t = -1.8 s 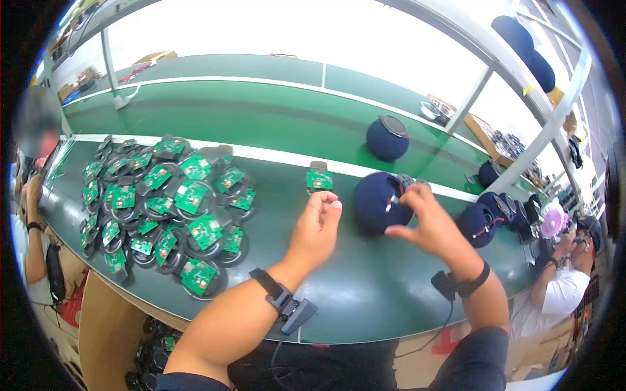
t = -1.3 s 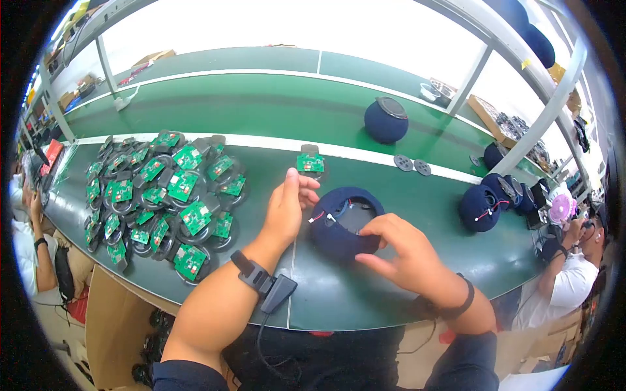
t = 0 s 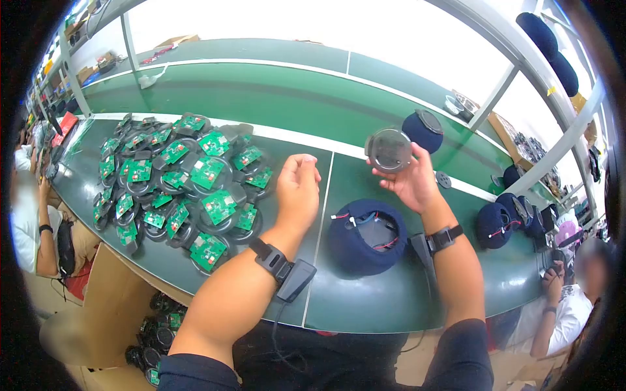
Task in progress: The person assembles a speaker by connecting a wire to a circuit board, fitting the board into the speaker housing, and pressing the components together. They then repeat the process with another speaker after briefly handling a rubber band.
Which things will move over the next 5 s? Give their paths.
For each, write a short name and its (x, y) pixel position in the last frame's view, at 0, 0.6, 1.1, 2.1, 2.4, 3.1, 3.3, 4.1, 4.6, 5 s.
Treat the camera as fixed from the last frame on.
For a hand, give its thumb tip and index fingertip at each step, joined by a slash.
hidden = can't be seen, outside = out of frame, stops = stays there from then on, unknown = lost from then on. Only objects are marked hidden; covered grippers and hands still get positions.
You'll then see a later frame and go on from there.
round cover with green circuit board: (389, 152) (385, 210) (350, 174) (355, 184) (358, 187) (370, 198) (373, 201) (378, 203) stops
left hand: (309, 159)/(317, 163) (384, 246)/(366, 171) (328, 194)/(317, 152) (337, 189)/(334, 163) (343, 192)/(330, 154) (362, 202)/(341, 170) (363, 205)/(343, 184) (370, 213)/(352, 196) stops
right hand: (409, 142)/(380, 147) (397, 233)/(393, 192) (399, 248)/(396, 246) (390, 232)/(385, 216) (394, 230)/(387, 222) (389, 229)/(390, 223) (388, 229)/(391, 224) (386, 226)/(389, 221) (385, 227)/(386, 221) (390, 226)/(389, 224)

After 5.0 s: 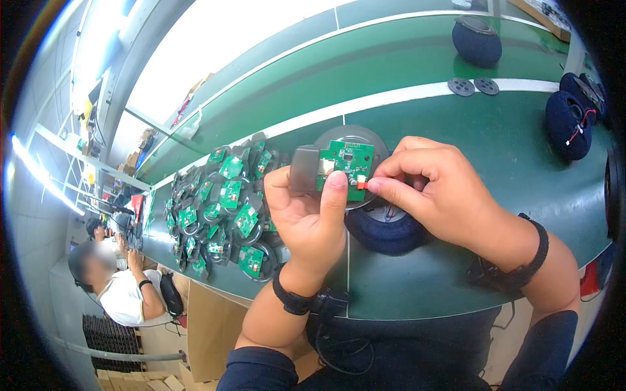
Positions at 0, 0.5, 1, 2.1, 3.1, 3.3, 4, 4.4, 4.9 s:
navy fabric speaker housing: (386, 221) (386, 221) (386, 221) (363, 197) (359, 197) (358, 197) (356, 197) (393, 226) (393, 226)
round cover with green circuit board: (347, 167) (348, 169) (383, 237) (423, 271) (428, 270) (428, 270) (425, 272) (421, 267) (333, 180)
left hand: (341, 182)/(309, 169) (340, 181)/(311, 168) (391, 249)/(348, 232) (406, 285)/(417, 275) (407, 292)/(426, 271) (406, 293)/(426, 271) (406, 296)/(427, 270) (403, 287)/(421, 257) (319, 182)/(305, 151)
right hand: (382, 188)/(388, 183) (377, 190)/(380, 184) (404, 141)/(400, 136) (385, 195)/(380, 180) (377, 198)/(379, 183) (379, 201)/(383, 187) (383, 205)/(390, 192) (398, 188)/(398, 179) (390, 154)/(378, 146)

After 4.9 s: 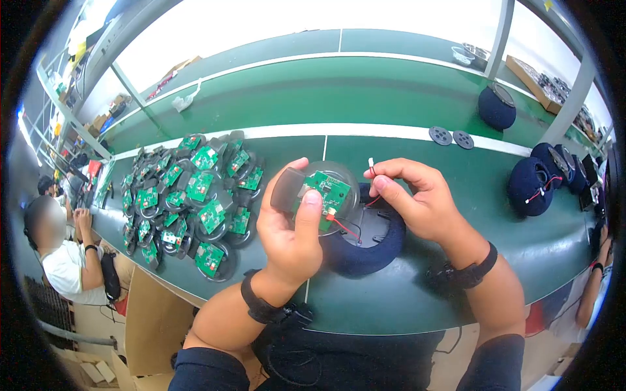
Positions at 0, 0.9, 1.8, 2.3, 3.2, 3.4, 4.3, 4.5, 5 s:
round cover with green circuit board: (324, 196) (334, 198) (338, 198) (341, 197) (335, 190) (327, 188) (349, 188) (356, 192) (366, 217)
left hand: (312, 195)/(302, 163) (325, 196)/(306, 160) (335, 201)/(311, 162) (339, 200)/(313, 163) (324, 186)/(307, 152) (314, 187)/(294, 151) (335, 213)/(335, 198) (344, 216)/(342, 213) (324, 193)/(338, 147)
right hand: (379, 184)/(368, 175) (369, 224)/(372, 219) (366, 215)/(370, 214) (366, 213)/(368, 211) (376, 189)/(362, 185) (382, 190)/(375, 184) (397, 185)/(383, 155) (380, 236)/(375, 167) (360, 265)/(371, 194)

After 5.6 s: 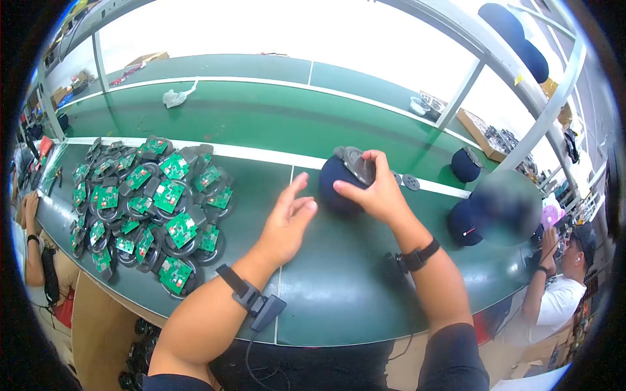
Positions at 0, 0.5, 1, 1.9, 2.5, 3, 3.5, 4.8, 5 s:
navy fabric speaker housing: (344, 186) (339, 138) (346, 137) (338, 138) (339, 138) (352, 136) (349, 136) (379, 140) (379, 140)
round cover with green circuit board: (355, 165) (352, 109) (363, 108) (357, 113) (346, 121) (369, 111) (357, 120) (385, 125) (385, 125)
navy fabric speaker housing: (467, 223) (467, 223) (467, 223) (467, 223) (467, 223) (467, 223) (467, 223) (468, 218) (454, 219)
left hand: (306, 199)/(303, 177) (327, 220)/(312, 242) (329, 223)/(316, 238) (328, 223)/(327, 228) (330, 226)/(329, 230) (330, 226)/(328, 231) (329, 223)/(328, 230) (325, 231)/(321, 216) (298, 219)/(292, 198)
right hand: (340, 187)/(367, 157) (353, 105)/(354, 111) (373, 101)/(358, 106) (351, 113)/(354, 105) (334, 129)/(349, 113) (376, 108)/(373, 107) (346, 124)/(358, 112) (458, 219)/(471, 204) (446, 228)/(454, 209)

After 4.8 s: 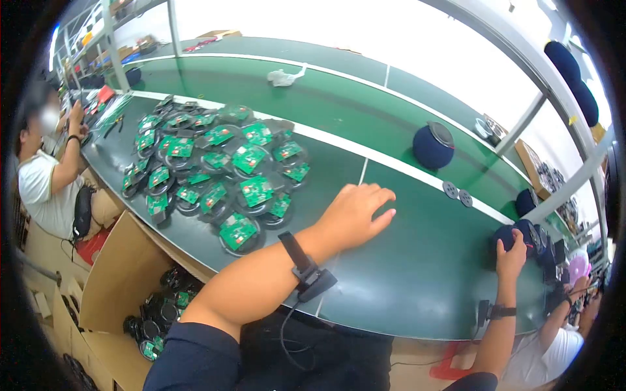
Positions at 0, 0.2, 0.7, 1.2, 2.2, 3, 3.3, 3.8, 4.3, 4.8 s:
navy fabric speaker housing: (508, 244) (497, 241) (414, 233) (409, 232) (409, 232) (409, 232) (409, 232) (409, 231) (383, 216) (376, 215)
round cover with green circuit board: (255, 193) (255, 193) (255, 193) (255, 193) (255, 193) (255, 193) (255, 193) (255, 193) (279, 181) (307, 167)
small gray perforated disc: (466, 198) (466, 198) (466, 198) (466, 197) (484, 181) (499, 194) stops
small gray perforated disc: (450, 190) (450, 190) (450, 190) (450, 190) (450, 190) (406, 154) (378, 128) stops
left hand: (391, 220)/(390, 205) (372, 203)/(372, 183) (281, 211)/(283, 183) (376, 180)/(370, 178) (383, 192)/(376, 188) (383, 194)/(378, 187) (383, 192)/(378, 188) (385, 194)/(379, 183) (301, 187)/(287, 157) (312, 174)/(314, 148)
right hand: (500, 243)/(514, 231) (488, 246)/(499, 230) (415, 265)/(435, 233) (445, 196)/(460, 180) (474, 179)/(487, 173) (404, 164)/(409, 142) (393, 136)/(402, 117) (453, 239)/(434, 210) (386, 254)/(416, 195) (388, 251)/(413, 198)

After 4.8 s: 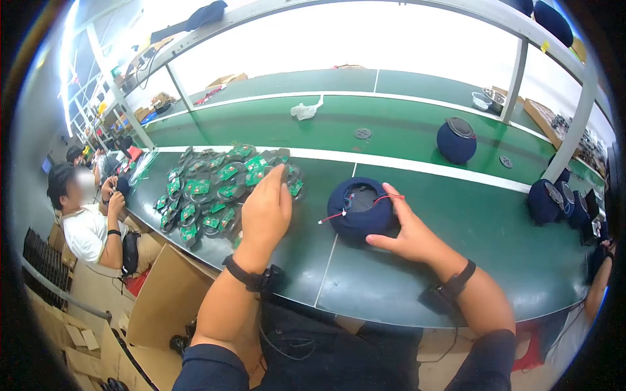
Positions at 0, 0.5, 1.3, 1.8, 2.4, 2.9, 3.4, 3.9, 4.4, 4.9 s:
navy fabric speaker housing: (360, 210) (347, 223) (351, 233) stops
round cover with green circuit board: (287, 182) (306, 165) (354, 174) (316, 174) (325, 179) (339, 190) (340, 196) (344, 197) stops
left hand: (285, 186)/(280, 166) (283, 157)/(286, 143) (313, 183)/(323, 162) (310, 172)/(301, 150) (321, 181)/(310, 154) (334, 190)/(328, 165) (337, 193)/(329, 168) (343, 195)/(334, 169) (348, 192)/(336, 165) (348, 197)/(335, 169)
right hand: (370, 240)/(389, 187) (370, 254)/(376, 216) (371, 179)/(384, 157) (377, 229)/(361, 221) (369, 235)/(356, 228) (362, 210)/(356, 204) (364, 210)/(364, 207) stops

